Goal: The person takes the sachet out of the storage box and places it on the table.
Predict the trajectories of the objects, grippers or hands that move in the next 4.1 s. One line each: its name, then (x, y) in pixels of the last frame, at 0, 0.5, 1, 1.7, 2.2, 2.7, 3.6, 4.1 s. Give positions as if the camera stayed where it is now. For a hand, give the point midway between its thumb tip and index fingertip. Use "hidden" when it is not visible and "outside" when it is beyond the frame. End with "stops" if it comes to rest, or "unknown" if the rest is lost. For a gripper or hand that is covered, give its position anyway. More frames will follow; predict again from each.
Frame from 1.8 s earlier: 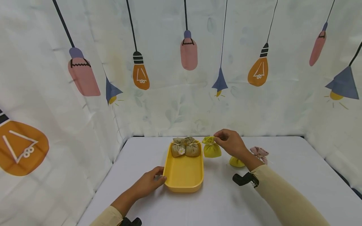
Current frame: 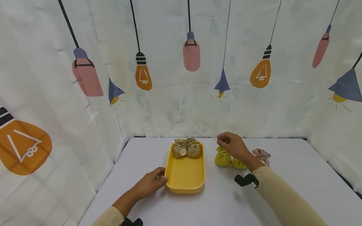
right hand: (213, 141) (206, 141) (200, 142) (194, 142) (191, 142) (189, 142) (192, 140) (192, 135)

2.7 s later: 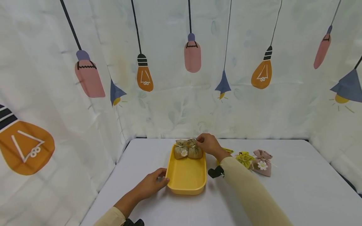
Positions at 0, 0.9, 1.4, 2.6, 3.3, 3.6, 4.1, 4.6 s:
plain beige drawstring sachet: (195, 150) (196, 148) (197, 142) (211, 150) (226, 155) (230, 156) (238, 161) (242, 165)
right hand: (190, 143) (193, 141) (193, 136) (210, 142) (227, 147) (232, 149) (238, 153) (242, 158)

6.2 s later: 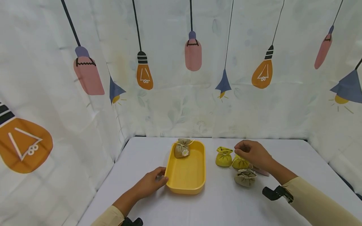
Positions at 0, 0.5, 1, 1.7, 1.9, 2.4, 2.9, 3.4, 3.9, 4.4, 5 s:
right hand: (231, 152) (220, 146) (212, 144) (202, 144) (199, 144) (194, 145) (191, 143) (188, 144) (184, 143) stops

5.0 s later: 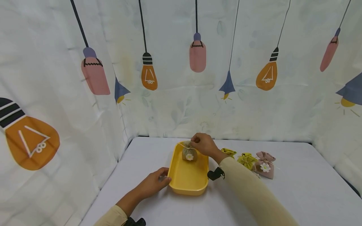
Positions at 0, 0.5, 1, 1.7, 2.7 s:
beige sachet with white flower: (189, 152) (196, 151) (202, 149) (209, 152) (225, 162)
right hand: (185, 144) (192, 142) (197, 140) (208, 143) (223, 153)

